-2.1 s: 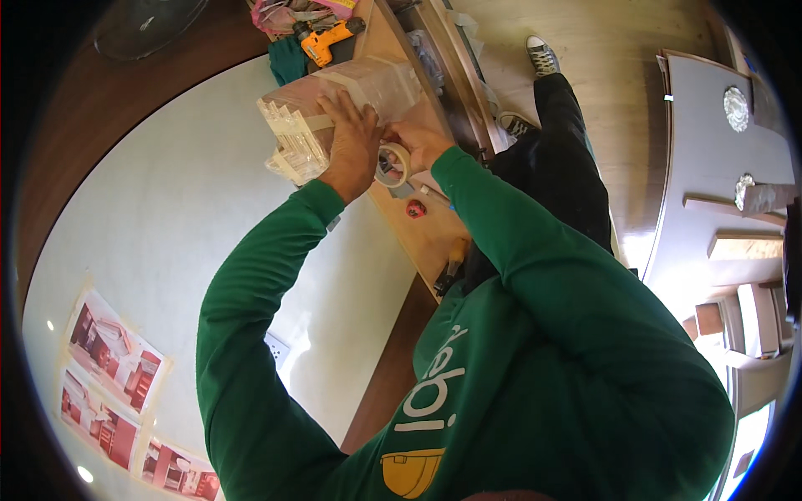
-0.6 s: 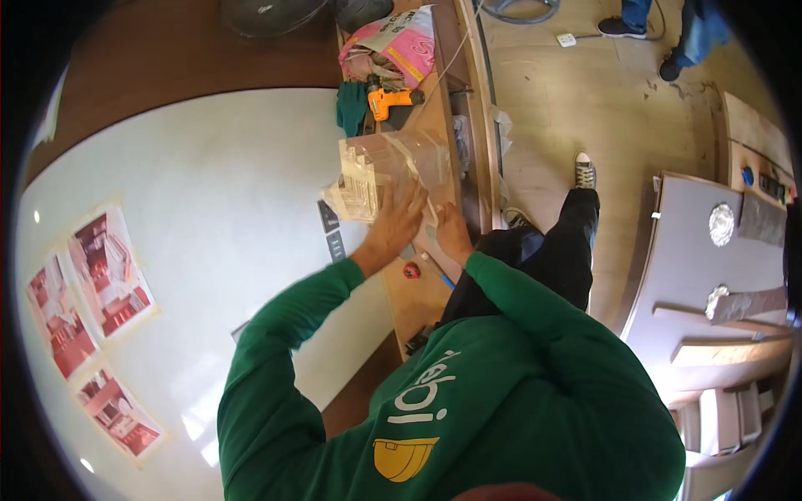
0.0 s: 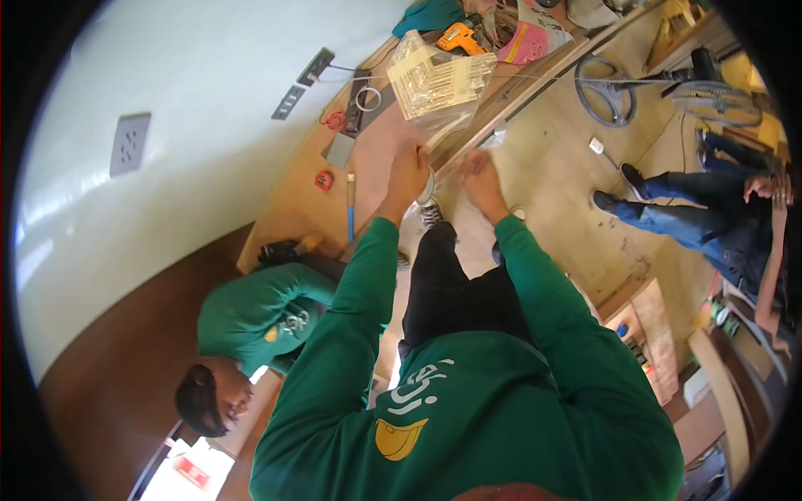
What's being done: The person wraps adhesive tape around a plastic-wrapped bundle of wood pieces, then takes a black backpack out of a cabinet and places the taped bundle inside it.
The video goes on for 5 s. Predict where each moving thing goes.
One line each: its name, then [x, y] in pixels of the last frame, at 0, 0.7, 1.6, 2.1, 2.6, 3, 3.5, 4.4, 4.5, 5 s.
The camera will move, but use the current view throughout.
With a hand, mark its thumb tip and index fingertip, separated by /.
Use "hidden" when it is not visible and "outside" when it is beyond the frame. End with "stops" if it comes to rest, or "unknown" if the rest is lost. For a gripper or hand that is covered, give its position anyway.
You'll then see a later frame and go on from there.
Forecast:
plastic-wrapped bundle of wood pieces: [436, 88] [464, 86] [460, 92] [449, 89] [454, 92] [453, 94] [456, 108] [454, 109] [457, 104] [456, 103]
roll of masking tape: [426, 185] [398, 164] [378, 134] [705, 131] [722, 157] hidden hidden hidden hidden hidden
left hand: [427, 153]/[425, 147] [408, 138]/[411, 131] [342, 112]/[344, 95] [733, 107]/[726, 81] [749, 145]/[755, 124] [730, 130]/[733, 72] [440, 131]/[431, 114] [431, 128]/[431, 121] [430, 125]/[431, 118] [423, 124]/[422, 119]
right hand: [459, 162]/[465, 156] [423, 146]/[421, 136] [421, 139]/[417, 123] [417, 143]/[418, 139] [423, 141]/[428, 137] [427, 144]/[428, 142] [421, 128]/[424, 129] [386, 119]/[346, 102] [405, 110]/[371, 72] [424, 105]/[403, 67]

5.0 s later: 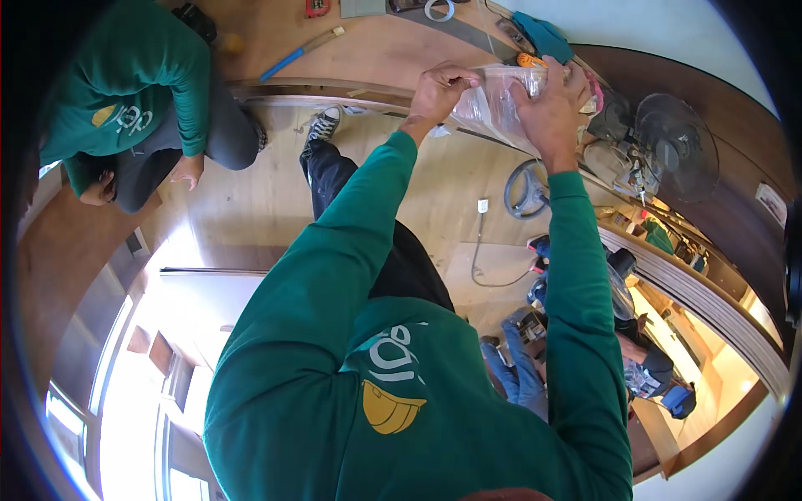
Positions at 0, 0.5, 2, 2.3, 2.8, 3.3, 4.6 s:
plastic-wrapped bundle of wood pieces: [514, 105] [509, 100] [507, 104] [505, 107] [496, 103] [521, 91] [481, 71]
left hand: [474, 81]/[478, 78] [480, 85]/[482, 77] [479, 67]/[482, 71] [492, 71]/[478, 61] [499, 73]/[491, 88] [532, 15]/[515, 13] [521, 105]/[535, 37]
right hand: [516, 85]/[548, 59] [515, 86]/[548, 59] [516, 85]/[548, 65] [513, 90]/[544, 68] [506, 90]/[539, 70] [571, 94]/[609, 96] [423, 325]/[415, 328]

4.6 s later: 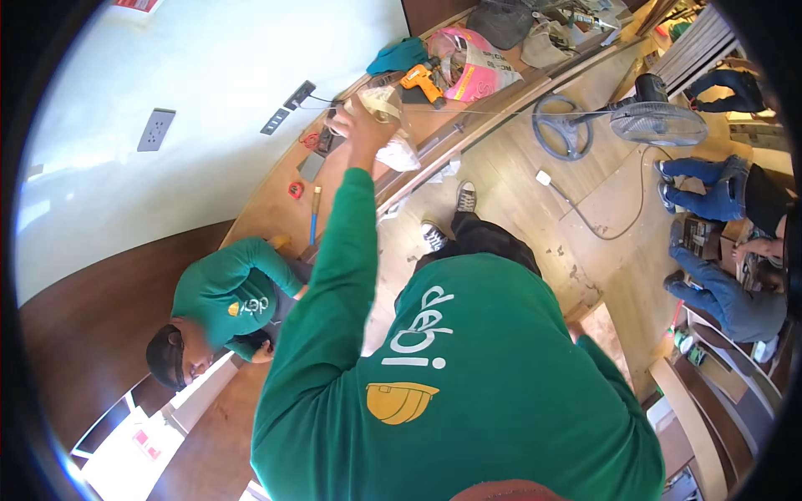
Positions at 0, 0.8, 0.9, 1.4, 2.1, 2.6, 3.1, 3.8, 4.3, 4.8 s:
plastic-wrapped bundle of wood pieces: [382, 129] [344, 135] [344, 135] [344, 135] [333, 149] [338, 154] [351, 151] [355, 137] [354, 139] [379, 127]
left hand: [400, 124]/[350, 95] [428, 206]/[408, 189] [441, 269]/[425, 264] [442, 277]/[437, 276] [388, 117]/[384, 119] [402, 137]/[400, 138] [423, 138]/[423, 137] [381, 154]/[369, 116] [367, 152]/[368, 120] [388, 121]/[370, 78]
right hand: [559, 315]/[560, 323] [587, 255]/[582, 252] [588, 263]/[583, 261] [584, 235]/[579, 236] [584, 287]/[582, 287] [572, 263]/[567, 267] [453, 119]/[453, 122] [388, 129]/[380, 128] [399, 152]/[393, 154] [460, 172]/[463, 156]

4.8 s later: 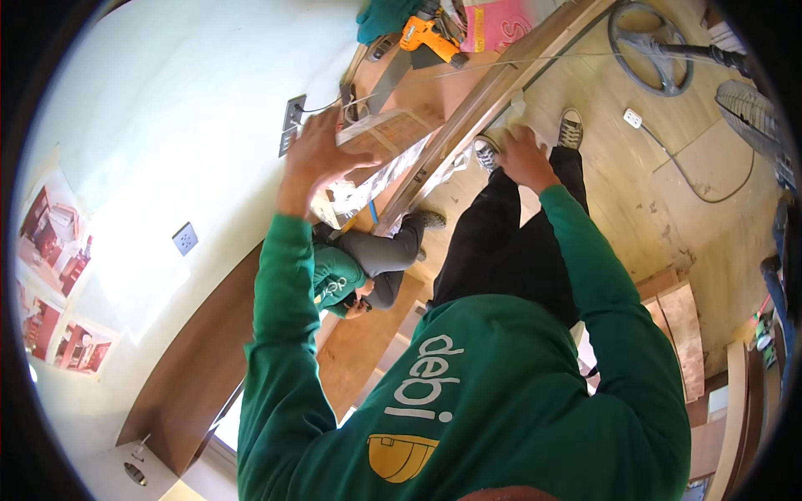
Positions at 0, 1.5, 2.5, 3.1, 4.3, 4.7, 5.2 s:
plastic-wrapped bundle of wood pieces: [370, 160] [354, 168] hidden hidden hidden hidden hidden
left hand: [371, 160]/[333, 104] [381, 188]/[317, 146] [595, 298]/[620, 266] [704, 280]/[719, 255] [761, 268]/[761, 259] [761, 306]/[761, 299] [720, 411]/[721, 403]
right hand: [502, 157]/[504, 131] [386, 115]/[399, 115] [619, 308]/[605, 290] [624, 303]/[610, 292] [695, 381]/[694, 366] [678, 338]/[675, 330] [691, 359]/[692, 351]

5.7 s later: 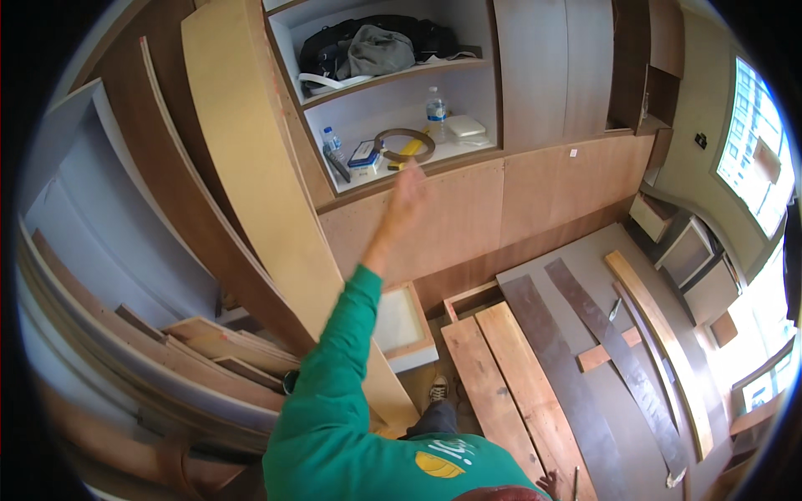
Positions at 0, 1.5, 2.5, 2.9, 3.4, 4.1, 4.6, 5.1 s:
black backpack: [382, 40] [382, 40] [397, 33] [340, 35] [367, 32] [360, 29] [371, 31] [372, 25]
gray garment: [380, 51] [372, 63] [398, 77] [385, 63] stops
left hand: [431, 188]/[410, 160] [333, 47]/[318, 30] [391, 40]/[397, 37] [394, 39]/[392, 33] [387, 64]/[374, 40] [355, 67]/[342, 70] [341, 55]/[331, 69] [310, 37]/[327, 41]
right hand: [555, 470]/[546, 473] [367, 57]/[387, 50] [388, 52]/[390, 48] [365, 39]/[364, 31] [348, 29]/[356, 20] [376, 9]/outside [389, 10]/[393, 1] [389, 7]/outside

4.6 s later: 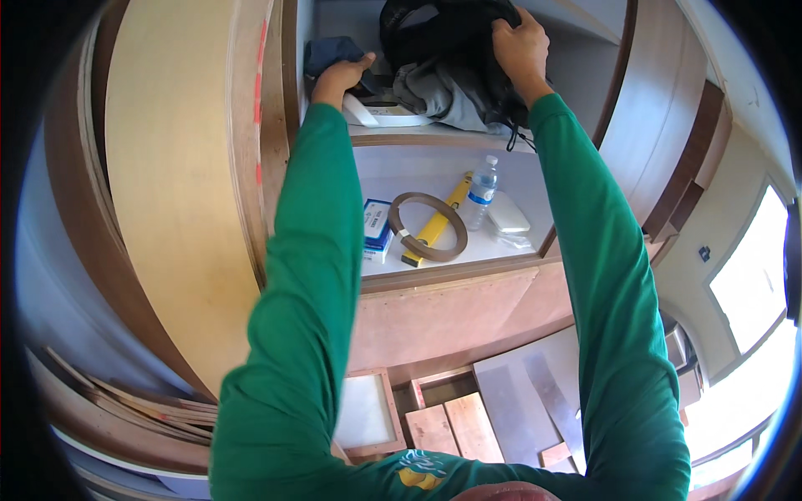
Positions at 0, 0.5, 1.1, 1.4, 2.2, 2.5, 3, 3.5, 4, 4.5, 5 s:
black backpack: [457, 40] [467, 31] [459, 33] [441, 34] [563, 74] [556, 60] [601, 100] [596, 111] [592, 110] [598, 116] [661, 198]
gray garment: [441, 95] [441, 95] [472, 111] [480, 117] [493, 113] [514, 134] [517, 96] [486, 94] [462, 85] [447, 65] [478, 107]
left hand: [376, 56]/[351, 71] [339, 15]/[360, 29] [456, 81]/[435, 70] [466, 96]/[469, 82] [464, 87]/[434, 72] [523, 99]/[535, 79] [472, 100]/[467, 88] [439, 68]/[427, 73] [428, 36]/[434, 38] [386, 26]/[369, 27] [375, 47]/[350, 47]
right hand: [500, 20]/[506, 8] [507, 15]/[514, 3] [498, 18]/[515, 5] [479, 10]/[496, 0] [629, 113]/[633, 113] [595, 86]/[618, 95] [636, 114]/[635, 113] [654, 96]/[662, 96] [665, 77]/[661, 68] [687, 98]/[683, 89] [753, 122]/[749, 113]

